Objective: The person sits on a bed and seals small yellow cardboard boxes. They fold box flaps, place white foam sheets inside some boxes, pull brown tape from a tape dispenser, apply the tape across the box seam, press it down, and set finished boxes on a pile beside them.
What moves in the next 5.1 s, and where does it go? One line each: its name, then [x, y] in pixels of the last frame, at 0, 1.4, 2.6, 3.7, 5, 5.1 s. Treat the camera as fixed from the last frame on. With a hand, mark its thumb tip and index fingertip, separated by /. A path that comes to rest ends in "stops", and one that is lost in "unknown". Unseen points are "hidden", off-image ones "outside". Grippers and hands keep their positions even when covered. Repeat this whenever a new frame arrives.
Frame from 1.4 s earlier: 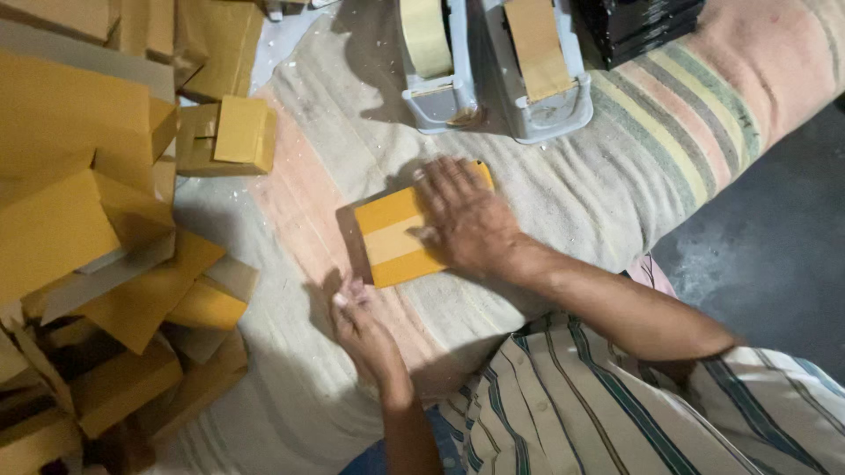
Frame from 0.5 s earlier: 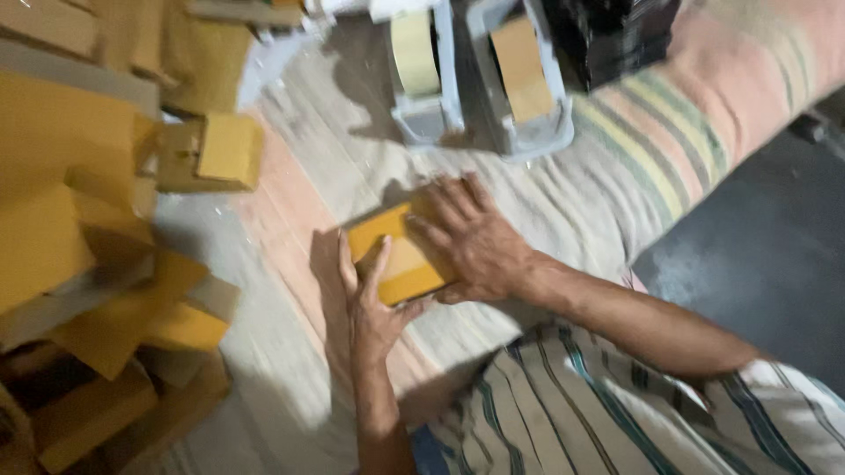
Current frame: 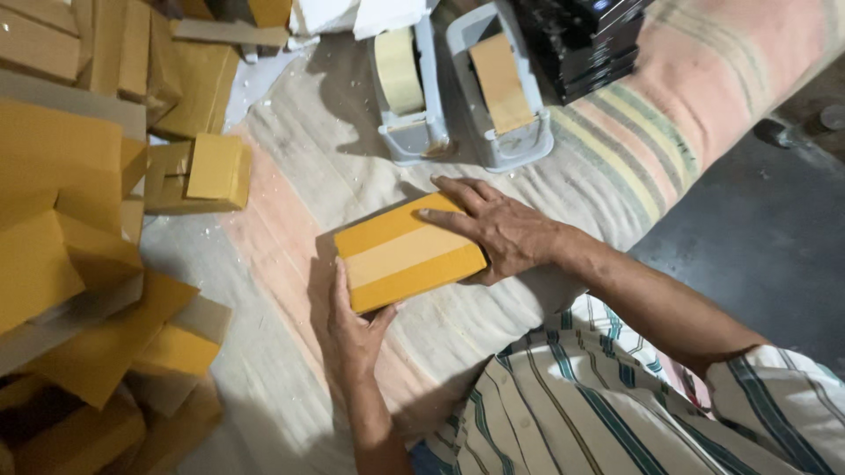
taped yellow cardboard box: [409, 251] outside outside hidden outside outside
yellow cardboard box with open flaps: [244, 8] [244, 8] [244, 8] hidden outside outside
left hand: [400, 302]/[340, 264] [494, 280]/[492, 268] [490, 280]/[488, 272] [502, 271]/[497, 270] outside/[267, 11] outside/[268, 0]
right hand: [466, 285]/[420, 212] outside outside [544, 212]/[528, 229] [489, 298]/[486, 282] [495, 299]/[490, 288]

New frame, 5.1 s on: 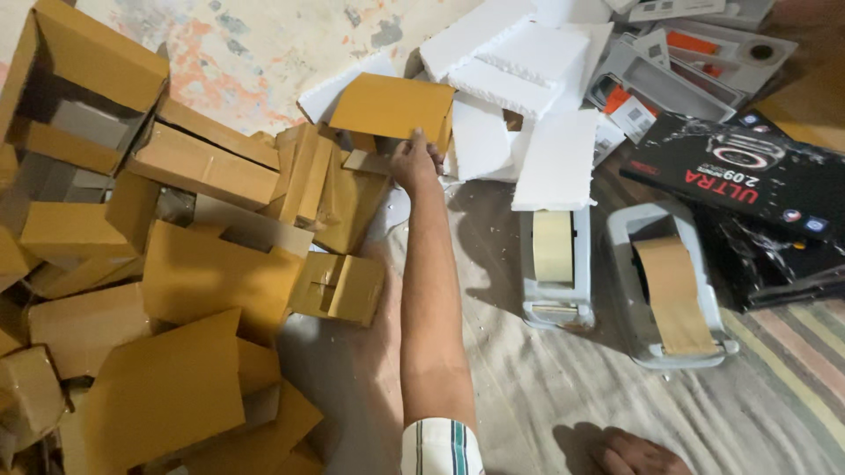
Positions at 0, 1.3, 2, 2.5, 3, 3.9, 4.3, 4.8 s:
yellow cardboard box with open flaps: [393, 116] [500, 423] hidden hidden [542, 435] [536, 474] outside [526, 426]
white foam sheet with a ragged end: [502, 86] [502, 86] [502, 86] [502, 86] [479, 113] [448, 151] [393, 145] [684, 298]
small white foam piece: hidden [525, 11] [538, 4] [506, 53] outside [540, 31] [540, 31] hidden
left hand: [414, 109]/[425, 137] [395, 411]/[415, 401] unknown
right hand: [601, 460]/[596, 445] [630, 160]/[636, 142] [561, 28]/outside [535, 53]/[538, 21] outside [544, 124]/[552, 116] [453, 108]/[468, 103] [716, 310]/[681, 270]

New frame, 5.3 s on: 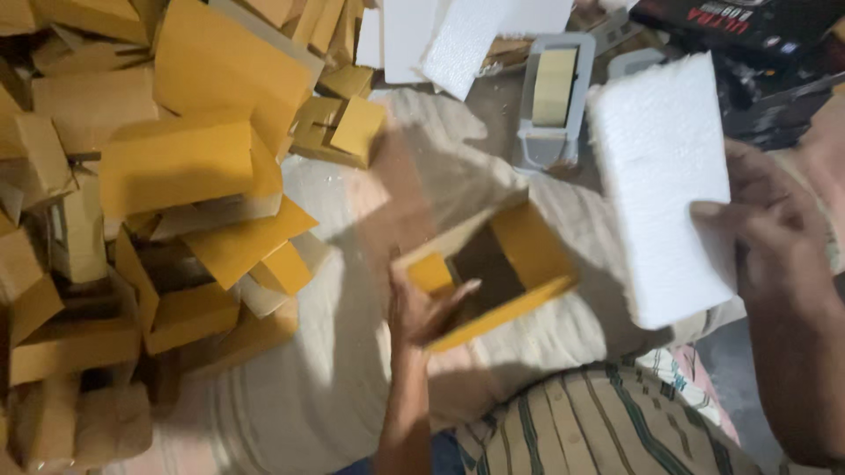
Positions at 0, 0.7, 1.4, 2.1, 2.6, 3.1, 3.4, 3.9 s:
yellow cardboard box with open flaps: [486, 274] [469, 307] [485, 290] [486, 297] [495, 310] [469, 275] [488, 284] [482, 265]
white foam sheet with a ragged end: [664, 191] [601, 212] stops
left hand: [469, 283]/[411, 249] [440, 315]/[376, 279] [415, 307]/[432, 301] [388, 342]/[438, 289] [451, 319]/[398, 294] [457, 340]/[401, 303] [429, 349]/[418, 290] [436, 260]/[424, 263]
right hand: [692, 211]/[692, 150] [535, 281]/[541, 212] [552, 232]/[521, 209] [541, 287]/[534, 224] [540, 286]/[536, 231] [544, 284]/[514, 247] [577, 306]/[530, 273] [551, 253]/[535, 239]

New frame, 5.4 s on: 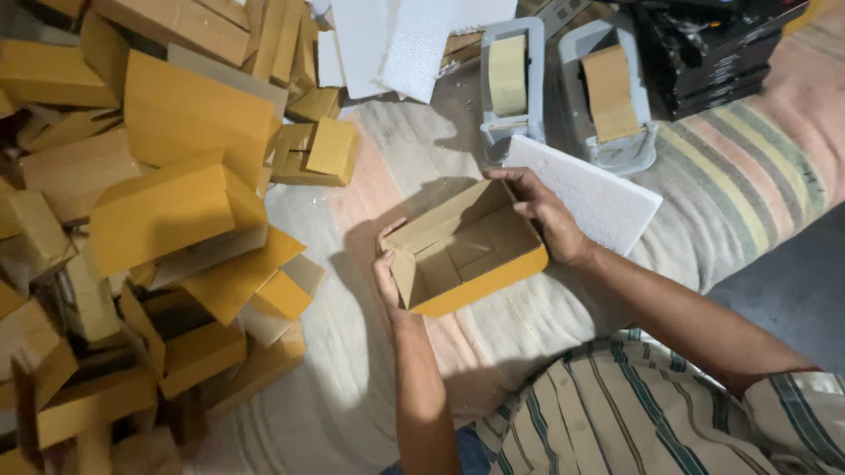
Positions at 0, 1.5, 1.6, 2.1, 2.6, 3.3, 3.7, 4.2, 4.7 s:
yellow cardboard box with open flaps: [462, 251] [496, 245] [502, 247] [495, 241] [492, 236] [482, 248] [469, 255] [474, 252] [472, 270]
white foam sheet with a ragged end: [585, 195] [482, 226] [486, 229] [482, 237] [500, 223] [503, 226] [486, 245] [486, 240] [468, 266]
left hand: [385, 255]/[396, 221] [418, 244]/[421, 220] [423, 237]/[427, 213] [426, 239]/[420, 212] [508, 252]/[504, 176] [499, 263]/[526, 207] [498, 252]/[504, 239] [502, 244]/[523, 209] [507, 263]/[505, 264]
right hand: [519, 211]/[491, 177] [507, 201]/[490, 169] [505, 200]/[492, 170] [509, 203]/[505, 168] [518, 199]/[520, 134] [548, 233]/[557, 214] [538, 243]/[526, 211] [548, 234]/[551, 221] [552, 249]/[557, 236]

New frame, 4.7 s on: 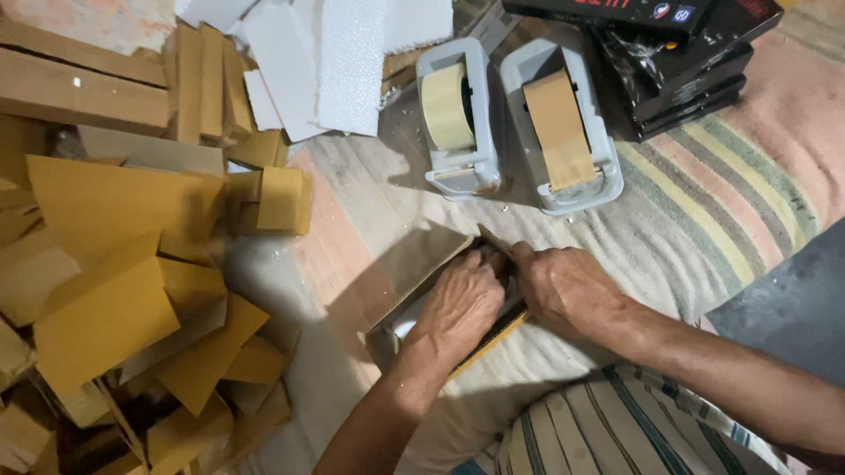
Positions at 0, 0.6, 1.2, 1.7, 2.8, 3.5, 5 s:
yellow cardboard box with open flaps: [449, 306] [462, 289] [469, 273] [472, 276] [473, 279] [480, 297] [489, 284]
white foam sheet with a ragged end: [442, 306] [459, 278] [471, 260] [480, 263] [470, 282] [474, 288] [480, 277]
black ULTRA product box: [607, 11] [607, 11] [607, 11] [607, 11] [607, 11] [607, 11] [617, 178]
left hand: [485, 293]/[484, 292] [504, 295]/[527, 256] [491, 297]/[521, 261] [466, 293]/[512, 272] [447, 296]/[452, 296] [468, 309]/[464, 310] [502, 326]/[500, 321]
right hand: [529, 277]/[533, 262] [541, 266]/[539, 243] [556, 261]/[546, 227] [560, 247]/[555, 227] [527, 272]/[511, 258] [513, 285]/[499, 272] [691, 170]/[634, 70]

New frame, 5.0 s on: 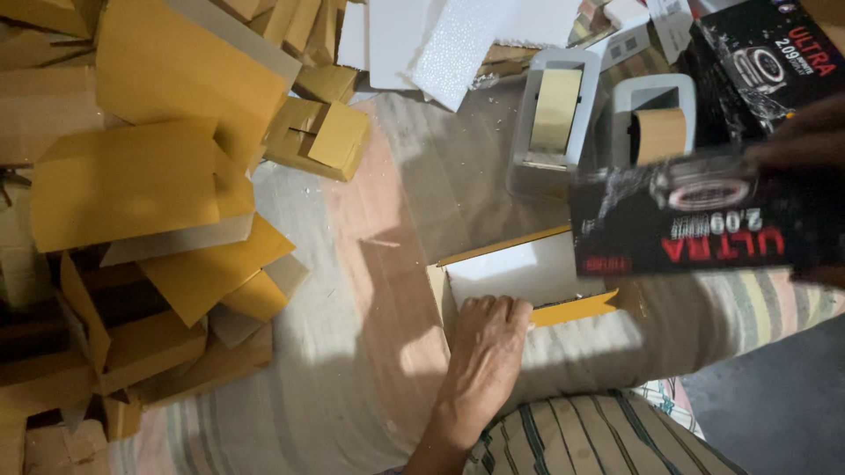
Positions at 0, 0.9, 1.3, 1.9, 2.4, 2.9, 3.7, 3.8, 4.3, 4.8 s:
yellow cardboard box with open flaps: [522, 284] [526, 283] [525, 280] [494, 282] [515, 267] [505, 266] [499, 262] [497, 266] [504, 267] [506, 264]
black ULTRA product box: [700, 214] [678, 242] [637, 242] [503, 285] [530, 270] [511, 263] [500, 262] [506, 269] stops
left hand: [523, 326]/[522, 321] [526, 330]/[519, 327] [530, 325]/[529, 322] [513, 306]/[495, 256] [514, 309]/[524, 256] [535, 273]/[550, 265] [514, 277]/[516, 260] [500, 278]/[496, 252] [478, 323]/[431, 283] [467, 302]/[438, 273]
right hand: [738, 233]/[729, 130] [743, 297]/[670, 187] [698, 273]/[641, 192] [557, 311]/[493, 235] [574, 269]/[573, 174] [591, 284]/[590, 242] [547, 319]/[562, 266] [551, 319]/[561, 264] [549, 281]/[539, 211] [573, 238]/[562, 225]

